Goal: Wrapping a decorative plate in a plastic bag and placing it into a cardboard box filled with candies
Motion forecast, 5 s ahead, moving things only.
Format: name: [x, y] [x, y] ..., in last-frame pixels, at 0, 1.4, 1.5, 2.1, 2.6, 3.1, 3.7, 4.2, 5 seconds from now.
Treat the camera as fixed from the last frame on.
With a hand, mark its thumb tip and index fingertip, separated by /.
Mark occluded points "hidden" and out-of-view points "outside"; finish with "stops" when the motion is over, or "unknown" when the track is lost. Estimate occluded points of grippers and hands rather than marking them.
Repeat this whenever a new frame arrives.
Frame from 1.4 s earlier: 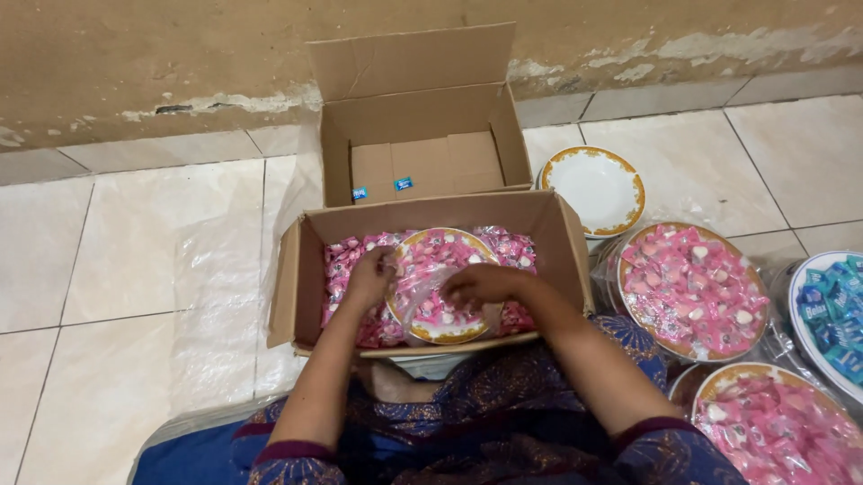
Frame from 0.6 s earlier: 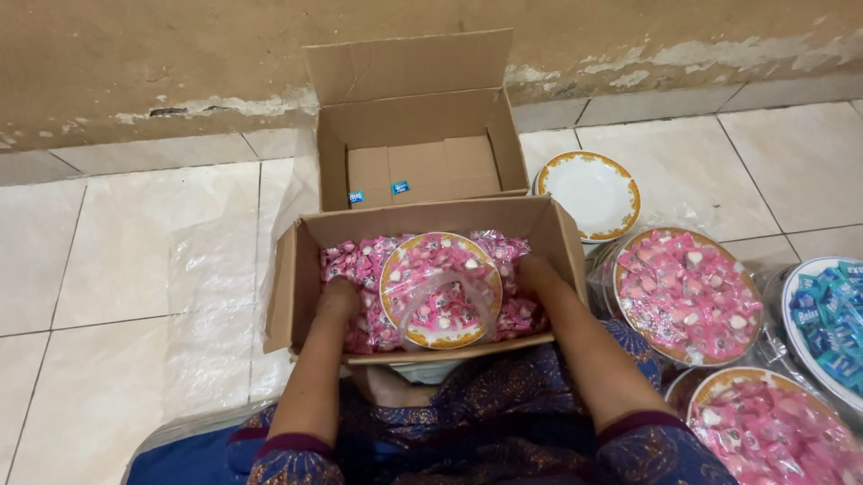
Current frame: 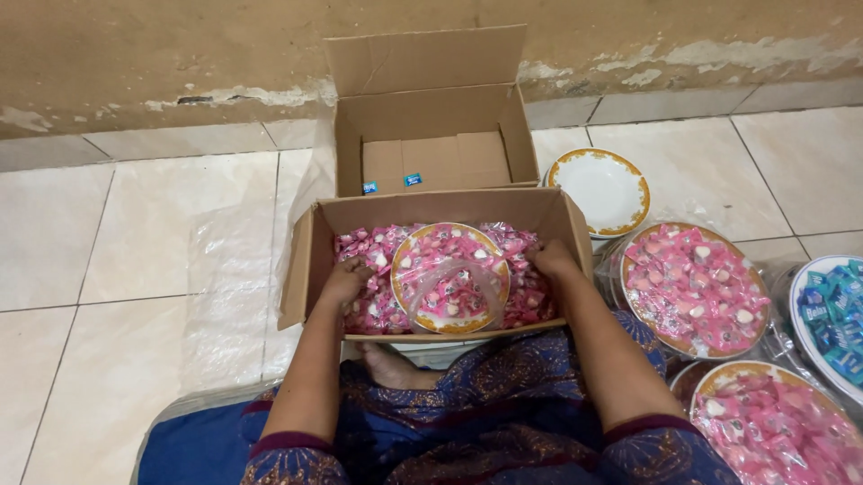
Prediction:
left hand: [378, 267]/[377, 264] [390, 344]/[380, 298] [393, 340]/[390, 318] [368, 281]/[372, 274] [391, 276]/[396, 257] [396, 273]/[408, 255] [446, 308]/[458, 290] [422, 275]/[436, 255] [387, 328]/[392, 311]
right hand: [526, 254]/[527, 257] [505, 288]/[503, 255] [524, 315]/[509, 280] [513, 280]/[519, 261] [522, 302]/[518, 292] [517, 266]/[518, 251] [526, 243]/[527, 230] [461, 294]/[452, 270] [529, 301]/[523, 294]

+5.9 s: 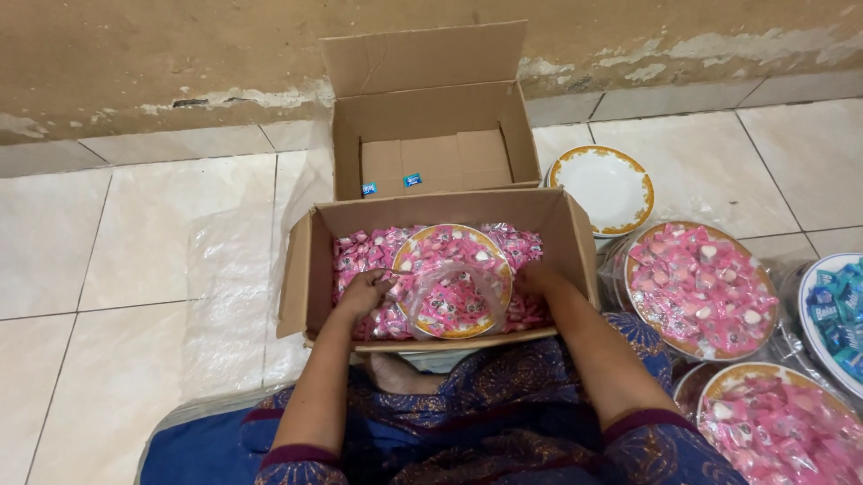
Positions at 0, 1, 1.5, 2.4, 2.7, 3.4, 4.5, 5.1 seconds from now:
left hand: [393, 282]/[397, 276] [421, 287]/[430, 275] [424, 302]/[434, 289] [380, 278]/[380, 275] [389, 303]/[377, 282] [363, 276]/[359, 273] [406, 279]/[413, 268] [390, 332]/[395, 318]
right hand: [514, 287]/[519, 282] [467, 298]/[460, 275] [434, 320]/[426, 312] [516, 241]/[512, 230] [500, 276]/[503, 262] [518, 252]/[515, 242] [469, 278]/[455, 267] [529, 311]/[515, 296]

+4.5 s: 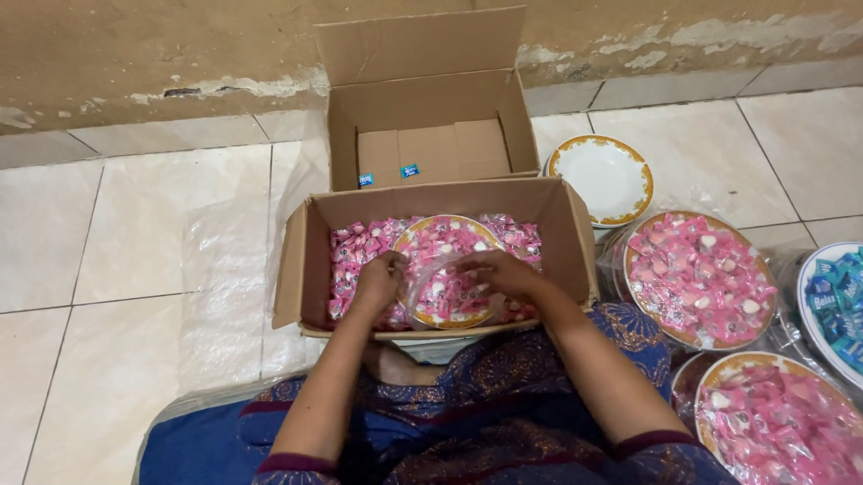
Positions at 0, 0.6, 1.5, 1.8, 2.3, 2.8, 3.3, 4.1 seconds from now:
left hand: [403, 277]/[410, 265] [388, 330]/[393, 315] [375, 317]/[379, 305] [370, 295]/[374, 284] [390, 282]/[392, 273] [439, 293]/[452, 275] [418, 307]/[425, 293] [420, 306]/[423, 290]
right hand: [467, 276]/[453, 265] [528, 308]/[514, 293] [518, 319]/[516, 311] [508, 322]/[507, 317] [515, 271]/[513, 257] [476, 300]/[464, 272] [448, 312]/[444, 308] [452, 330]/[444, 324]

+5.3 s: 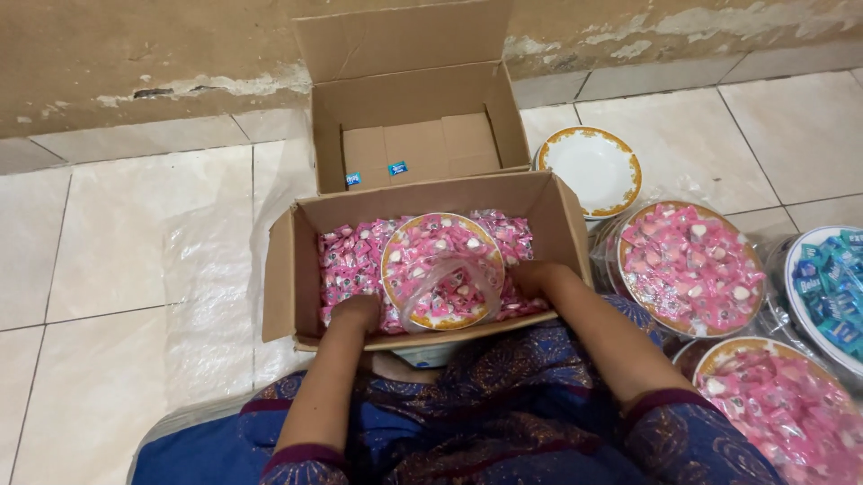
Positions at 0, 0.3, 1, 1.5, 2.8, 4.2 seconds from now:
clear plastic bag: [445, 278] [445, 278] [445, 278] [447, 274] [447, 270] [460, 301]
left hand: [372, 323]/[374, 312] [366, 304]/[378, 291] [382, 303]/[388, 290] [441, 306]/[455, 292] [385, 295]/[378, 283] [389, 358]/[392, 351]
right hand: [528, 302]/[522, 293] [527, 308]/[526, 297] [525, 318]/[526, 306] [484, 295]/[478, 280] [520, 273]/[523, 266] [547, 319]/[540, 298]

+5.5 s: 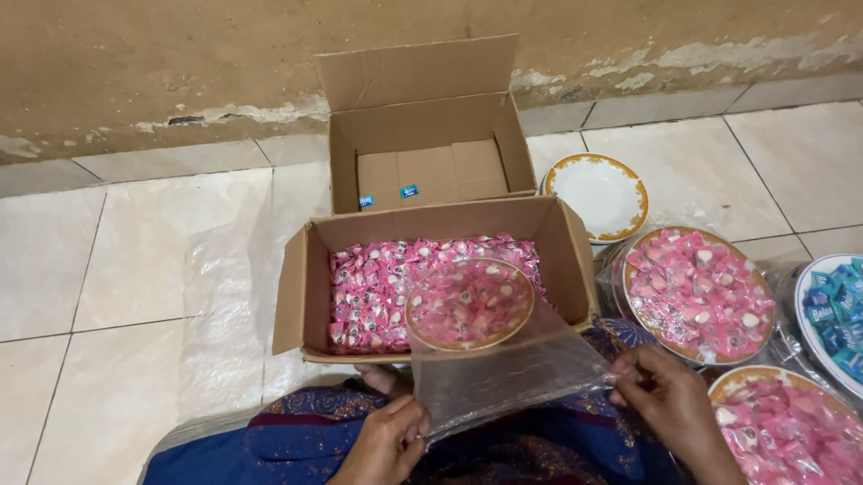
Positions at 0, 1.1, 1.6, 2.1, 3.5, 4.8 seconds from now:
gold-rimmed plate of pink candies: [469, 304] [481, 299] [480, 285] [493, 304] [482, 383] outside
clear plastic bag: [488, 345] [500, 342] [507, 342] [484, 319] [492, 376] outside
left hand: [420, 434]/[425, 438] [428, 295]/[434, 308] [420, 280]/[421, 276] [403, 278]/[388, 267] [402, 387]/[446, 382] [442, 310]/[429, 283]
right hand: [615, 380]/[615, 375] [623, 383]/[603, 382] [620, 396]/[626, 393] [555, 328]/[547, 326] [590, 415]/[530, 379] outside

